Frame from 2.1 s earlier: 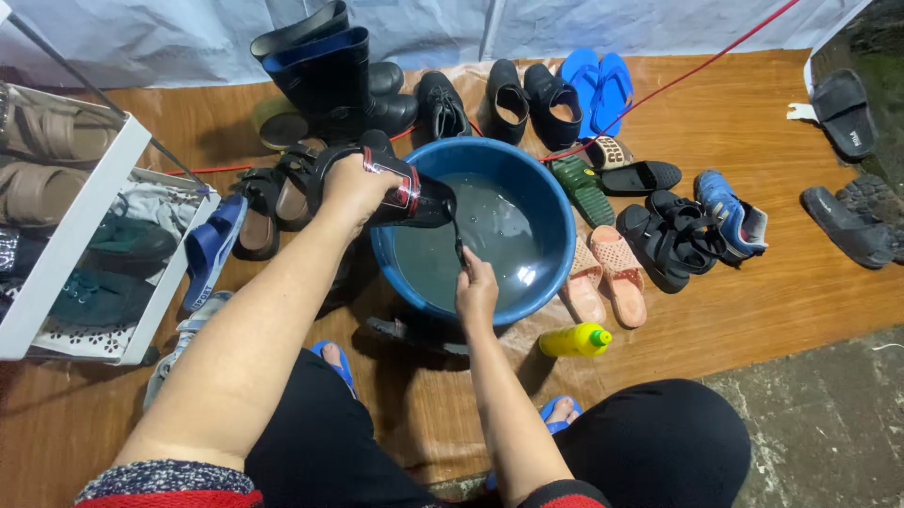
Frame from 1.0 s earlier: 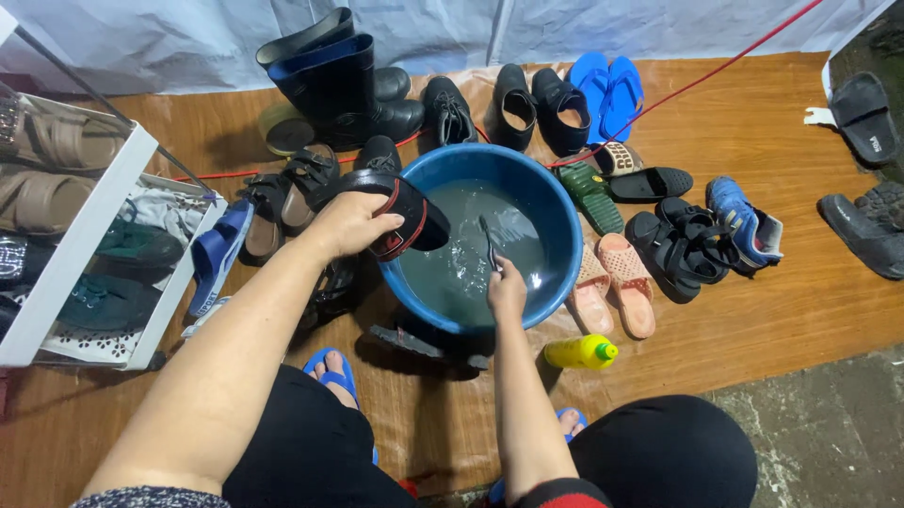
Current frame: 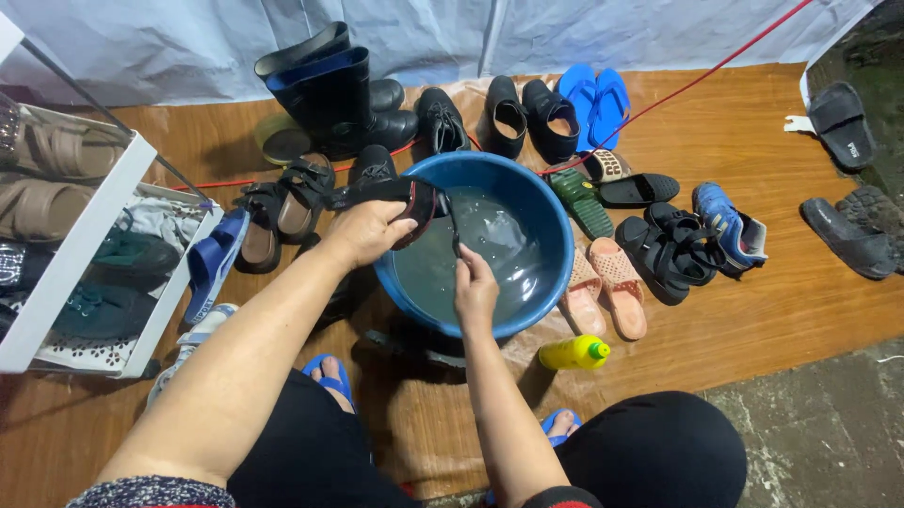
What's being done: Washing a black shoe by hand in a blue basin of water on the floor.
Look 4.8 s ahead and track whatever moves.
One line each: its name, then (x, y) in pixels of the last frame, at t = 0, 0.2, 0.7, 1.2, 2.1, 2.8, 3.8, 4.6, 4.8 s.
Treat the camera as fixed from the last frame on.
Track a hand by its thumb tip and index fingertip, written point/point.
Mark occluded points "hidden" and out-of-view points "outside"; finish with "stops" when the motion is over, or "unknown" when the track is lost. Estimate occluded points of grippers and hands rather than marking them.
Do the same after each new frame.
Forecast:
black slide sandal with red trim: (395, 202) (403, 201) (408, 201) (410, 199) (401, 221) (407, 209) (412, 199) stops
black toothbrush: (453, 230) (446, 236) (468, 228) (479, 233) (471, 250) (440, 230) (463, 225) (482, 236) (483, 238)
left hand: (412, 224)/(403, 230) (414, 216)/(399, 224) (417, 216)/(408, 222) (414, 211)/(412, 217) (426, 239)/(419, 244) (425, 228)/(414, 233) (422, 214)/(411, 221) (409, 199)/(407, 205) (412, 183)/(414, 186)
right hand: (461, 262)/(461, 245) (448, 254)/(447, 234) (472, 260)/(473, 244) (479, 263)/(479, 250) (486, 283)/(478, 265) (450, 258)/(449, 240) (469, 255)/(469, 237) (486, 264)/(486, 251) (484, 263)/(482, 252)

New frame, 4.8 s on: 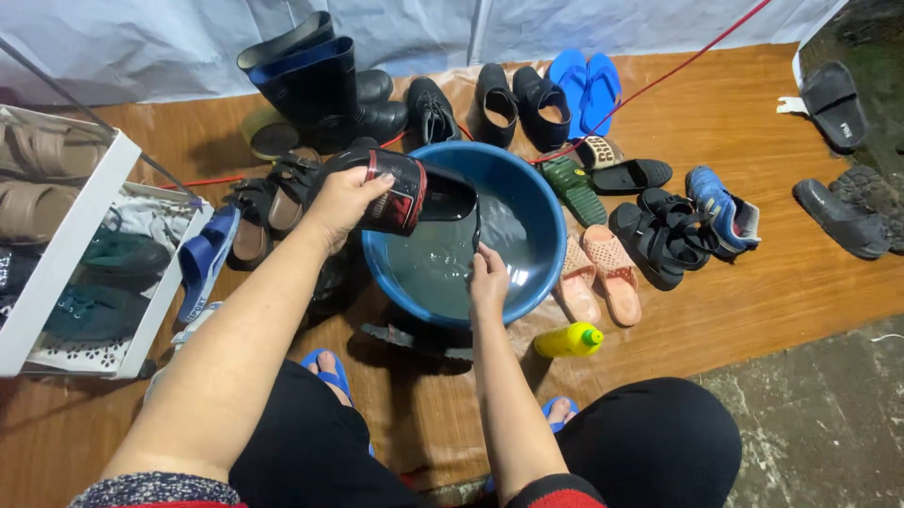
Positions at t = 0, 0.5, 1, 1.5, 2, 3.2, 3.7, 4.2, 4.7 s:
black slide sandal with red trim: (397, 193) (419, 181) (428, 202) (414, 197) (409, 194) (403, 222) (426, 216) (451, 226) (490, 243)
black toothbrush: (476, 230) (473, 235) (474, 234) (444, 242) (420, 244) (420, 202) (454, 205) (447, 253) (426, 238)
left hand: (400, 177)/(402, 179) (394, 143)/(396, 156) (399, 152)/(412, 167) (379, 143)/(395, 161) (374, 141)/(390, 154) (462, 211)/(446, 215) (463, 226)/(459, 226) (481, 254)/(474, 243) (466, 221)/(466, 196)
right hand: (478, 255)/(475, 245) (465, 261)/(471, 247) (464, 258)/(473, 243) (430, 264)/(444, 246) (400, 278)/(417, 258) (424, 259)/(433, 245) (491, 228)/(490, 228) (500, 233)/(489, 236) (520, 235)/(488, 231)

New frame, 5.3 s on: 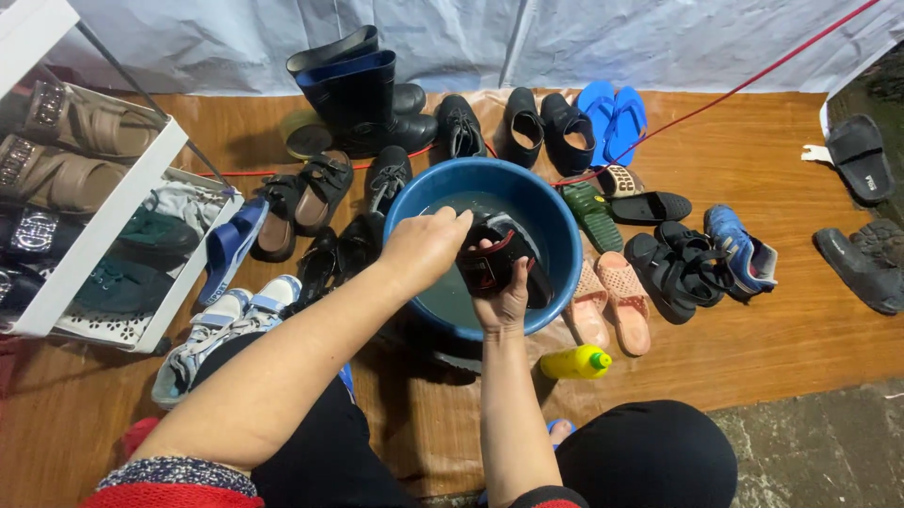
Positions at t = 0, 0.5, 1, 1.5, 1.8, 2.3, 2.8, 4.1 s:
black toothbrush: (463, 223) (475, 223) (468, 213) (456, 214) (455, 221) (459, 219) (483, 241) (480, 241)
left hand: (449, 237)/(465, 213) (461, 238)/(475, 214) (446, 237)/(463, 206) (442, 247)/(455, 212) (454, 246)/(449, 218) (452, 244)/(447, 218) (465, 267)/(471, 232) (464, 270)/(468, 236)
right hand: (524, 254)/(496, 241) (530, 256)/(499, 240) (523, 252)/(505, 241) (529, 250)/(509, 236) (531, 254)/(514, 241) (538, 251)/(524, 239) (523, 256)/(500, 247) (520, 254)/(493, 246)

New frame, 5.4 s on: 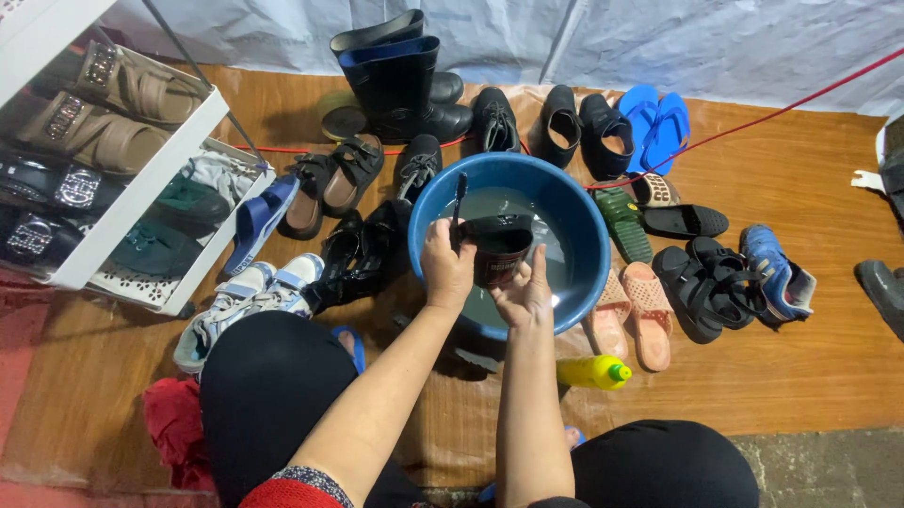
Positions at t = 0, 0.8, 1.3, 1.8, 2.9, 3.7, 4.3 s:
black slide sandal with red trim: (497, 246) (533, 248) (528, 243) (533, 239) (546, 241) stops
black toothbrush: (458, 212) (507, 246) (498, 242) (492, 237) (492, 240) (486, 231) (492, 233)
left hand: (468, 240)/(457, 224) (506, 255)/(504, 241) (489, 254)/(488, 244) (484, 252)/(477, 246) (485, 252)/(480, 250) (477, 245)/(473, 244) (486, 245)/(482, 244)
right hand: (540, 242)/(512, 252) (531, 247)/(528, 255) (547, 240)/(528, 250) (574, 248)/(536, 249) (591, 257)/(550, 253) stops

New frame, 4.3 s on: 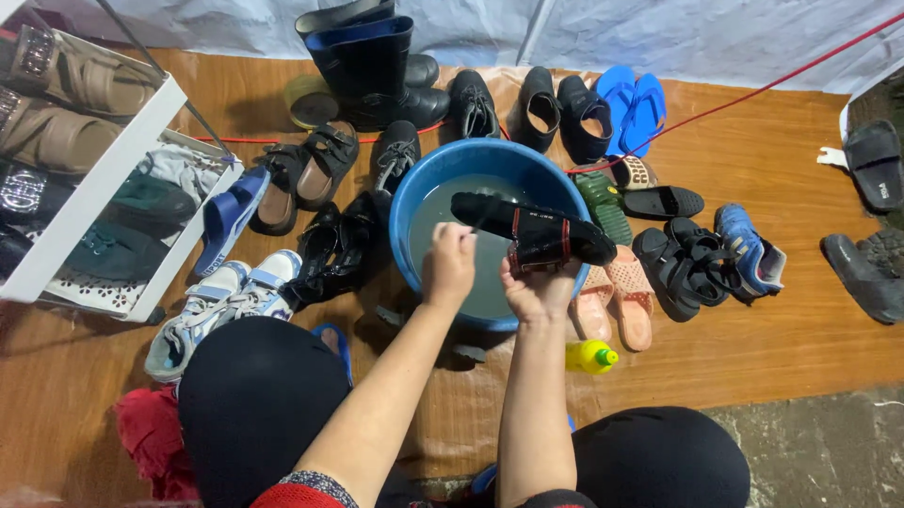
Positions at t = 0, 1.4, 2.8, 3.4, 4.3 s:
black slide sandal with red trim: (534, 233) (530, 238) (520, 240) (524, 235) (510, 233)
black toothbrush: (477, 223) (514, 242) (493, 238) (455, 232) (476, 217)
left hand: (472, 236)/(468, 235) (509, 247)/(503, 243) (490, 241)/(484, 239) (447, 250)/(440, 250) (462, 234)/(466, 214)
right hand: (575, 244)/(539, 242) (551, 237)/(527, 242) (520, 240)/(521, 248) (541, 225)/(528, 233) (519, 230)/(511, 239)

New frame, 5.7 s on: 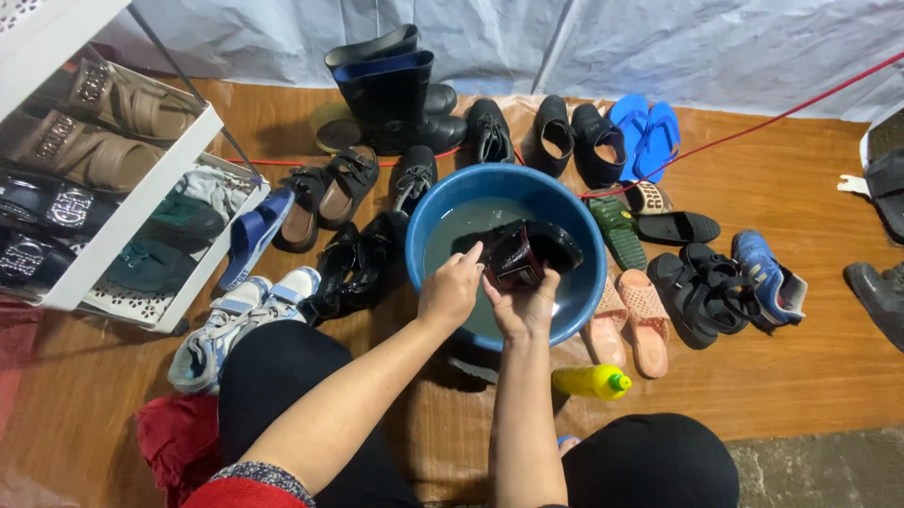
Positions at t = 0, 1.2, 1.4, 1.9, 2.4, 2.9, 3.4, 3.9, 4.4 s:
black slide sandal with red trim: (518, 254) (530, 251) (529, 251) (533, 252) (536, 252) (541, 251) (543, 249) (514, 253) (523, 259)
black toothbrush: (484, 250) (450, 237) (475, 242) (462, 246) (454, 245) (449, 252) (443, 240) (499, 262) (504, 257)
left hand: (481, 267)/(481, 241) (442, 255)/(439, 245) (464, 262)/(464, 246) (456, 264)/(451, 254) (449, 266)/(446, 260) (445, 272)/(443, 273) (441, 259)/(439, 259) (497, 279)/(499, 252) (498, 274)/(498, 249)
right hand: (544, 257)/(518, 254) (572, 258)/(537, 255) (571, 257)/(534, 258) (580, 260)/(543, 259) (582, 262)/(546, 258) (588, 264)/(552, 260) (587, 262)/(550, 259) (560, 253)/(524, 250) (555, 260)/(523, 262)

